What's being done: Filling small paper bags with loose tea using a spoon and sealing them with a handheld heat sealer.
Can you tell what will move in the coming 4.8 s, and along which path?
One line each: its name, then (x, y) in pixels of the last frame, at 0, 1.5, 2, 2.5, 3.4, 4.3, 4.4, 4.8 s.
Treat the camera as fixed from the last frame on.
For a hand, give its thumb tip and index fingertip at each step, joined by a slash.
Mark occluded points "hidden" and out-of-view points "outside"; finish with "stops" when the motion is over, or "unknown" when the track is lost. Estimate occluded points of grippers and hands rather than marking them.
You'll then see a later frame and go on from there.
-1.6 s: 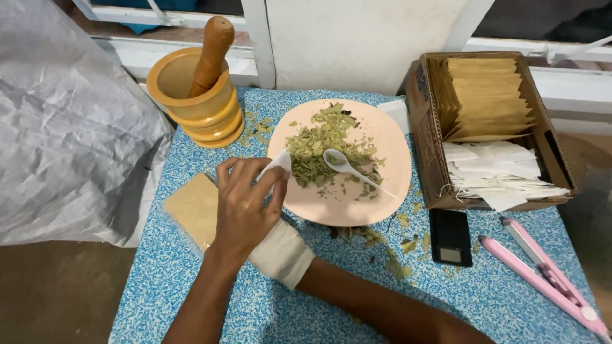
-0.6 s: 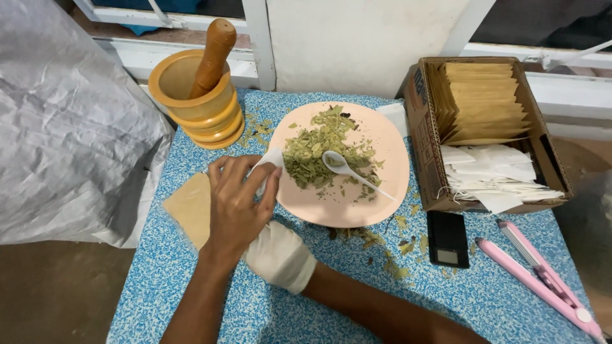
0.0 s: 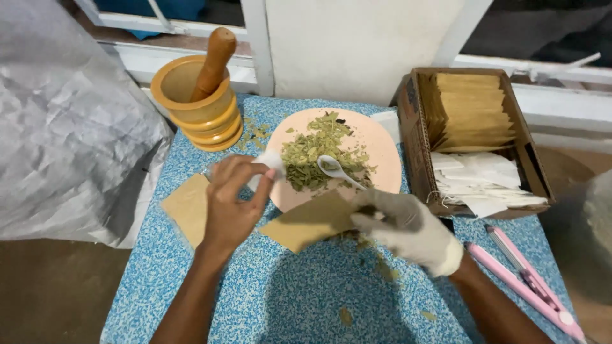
white tea bag: (267, 167) (331, 223) (333, 225) (314, 199) hidden hidden hidden (295, 184)
brown paper pouch: (308, 222) (343, 254) (343, 256) (363, 251) (339, 188) (323, 196) (332, 181) (346, 193)
left hand: (269, 172)/(270, 177) (341, 239)/(337, 231) (344, 242)/(342, 236) (311, 206)/(316, 201) (341, 226)/(332, 216) (340, 227)/(335, 223) (334, 221)/(326, 216) (312, 195)/(305, 191)
right hand: (356, 224)/(340, 216) (366, 232)/(359, 229) (364, 239)/(350, 236) (394, 233)/(384, 234) (346, 226)/(350, 207) (356, 222)/(345, 202) (380, 222)/(370, 202) (386, 208)/(383, 200)

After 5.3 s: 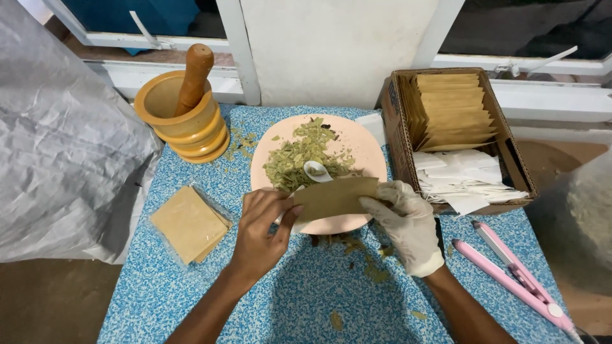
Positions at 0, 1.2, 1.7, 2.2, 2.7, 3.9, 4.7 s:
white tea bag: (285, 212) (289, 197) (289, 193) (290, 194) (289, 194) (290, 194) (306, 207)
brown paper pouch: (335, 199) (333, 203) (334, 210) (334, 209) (334, 211) (348, 208) (305, 242)
left hand: (298, 206)/(298, 207) (293, 204)/(298, 207) (290, 200)/(296, 199) (289, 200)/(297, 200) (288, 202)/(295, 202) (293, 203)/(296, 202) (344, 288)/(333, 207)
right hand: (357, 202)/(364, 199) (367, 217)/(362, 207) (360, 223)/(353, 210) (364, 221)/(353, 213) (375, 229)/(362, 217) (395, 209)/(371, 217) (341, 237)/(337, 220)

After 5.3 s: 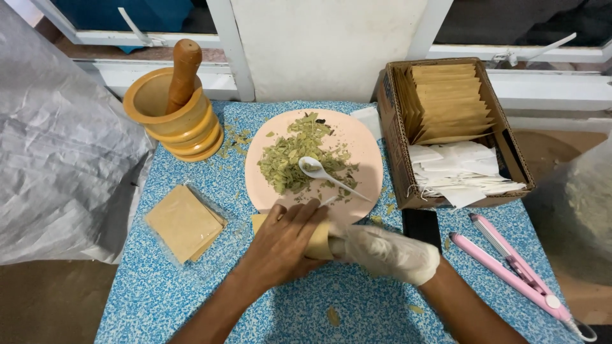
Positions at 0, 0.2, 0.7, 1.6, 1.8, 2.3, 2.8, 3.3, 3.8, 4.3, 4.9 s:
white tea bag: (301, 204) (304, 201) (344, 222) (343, 202) (340, 205) (336, 211) (337, 215) (337, 218) (335, 217) (332, 226) (338, 245)
brown paper pouch: (295, 237) (289, 231) (305, 248) (282, 221) (281, 221) (281, 220) (283, 222) (285, 224) (286, 224) (291, 230) (302, 242)
left hand: (327, 267)/(327, 209) (332, 260)/(319, 209) (340, 285)/(344, 231) (327, 233)/(304, 194) (325, 234)/(304, 193) (323, 236)/(302, 190) (327, 239)/(305, 190) (330, 244)/(310, 193) (329, 241)/(314, 195) (329, 255)/(319, 199) (331, 282)/(331, 219)
right hand: (342, 236)/(346, 237) (358, 225)/(339, 222) (343, 224)/(339, 214) (347, 216)/(344, 209) (342, 222)/(338, 210) (345, 216)/(339, 203) (348, 208)/(340, 195) (351, 203)/(339, 187) (353, 203)/(339, 186) (374, 220)/(359, 178) (372, 244)/(337, 248)

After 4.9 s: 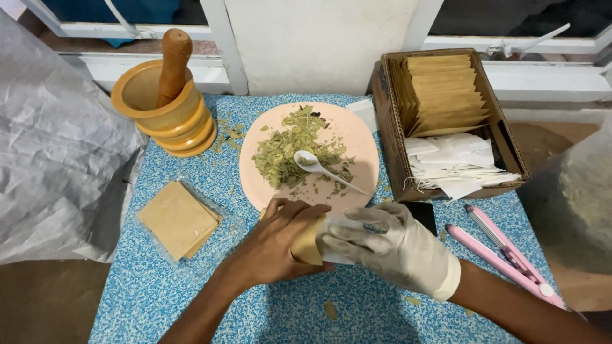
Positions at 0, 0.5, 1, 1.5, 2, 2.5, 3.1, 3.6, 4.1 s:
left hand: (327, 276)/(326, 212) (329, 283)/(329, 213) (331, 285)/(335, 217) (329, 289)/(332, 225) (332, 289)/(333, 224) (335, 284)/(334, 218) (337, 287)/(334, 224) (336, 282)/(336, 219) (336, 280)/(331, 215)
right hand: (368, 237)/(332, 242) (353, 245)/(325, 242) (350, 243)/(334, 237) (340, 277)/(332, 246) (353, 254)/(330, 241) (361, 230)/(352, 193) (326, 256)/(328, 239) (347, 256)/(342, 208) (348, 259)/(344, 206)

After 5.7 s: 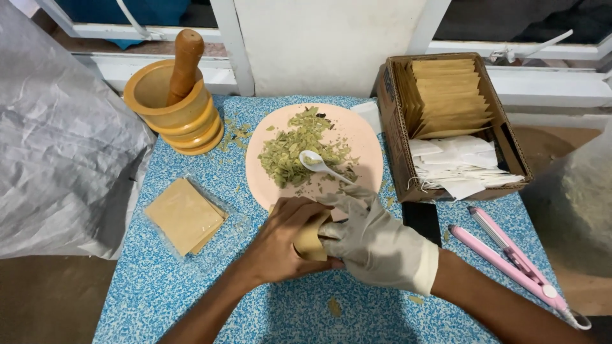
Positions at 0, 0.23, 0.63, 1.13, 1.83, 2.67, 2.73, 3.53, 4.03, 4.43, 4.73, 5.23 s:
brown paper pouch: (304, 233) (300, 227) (290, 222) (293, 225) (296, 218) stops
left hand: (338, 275)/(330, 211) (337, 267)/(324, 200) (335, 248)/(315, 190) (334, 253)/(319, 190) (339, 254)/(320, 186) stops
right hand: (352, 240)/(331, 261) (358, 207)/(346, 192) (318, 223)/(311, 213) (327, 234)/(319, 223) (327, 227)/(318, 231) (326, 230)/(324, 237) (326, 231)/(324, 235) (327, 227)/(321, 235) (327, 225)/(330, 242) (327, 227)/(325, 237) (327, 229)/(325, 236) (332, 223)/(326, 233)

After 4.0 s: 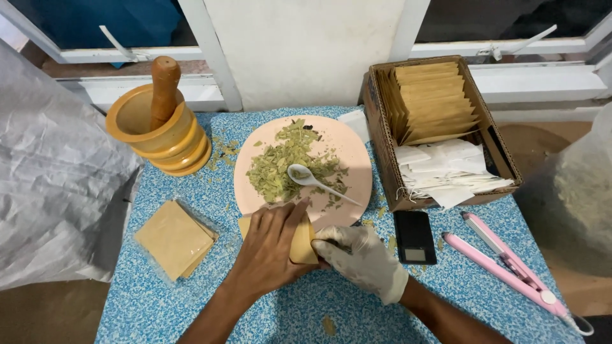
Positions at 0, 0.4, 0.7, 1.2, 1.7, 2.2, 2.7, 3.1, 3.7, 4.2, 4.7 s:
right hand: (313, 243)/(317, 260) (313, 246)/(312, 255) (313, 248)/(311, 255) (317, 241)/(312, 252) (309, 251)/(302, 250) (310, 243)/(300, 238) (311, 244)/(301, 239) (311, 244)/(300, 238) (308, 247)/(296, 238) (310, 245)/(302, 244) (310, 245)/(299, 232)

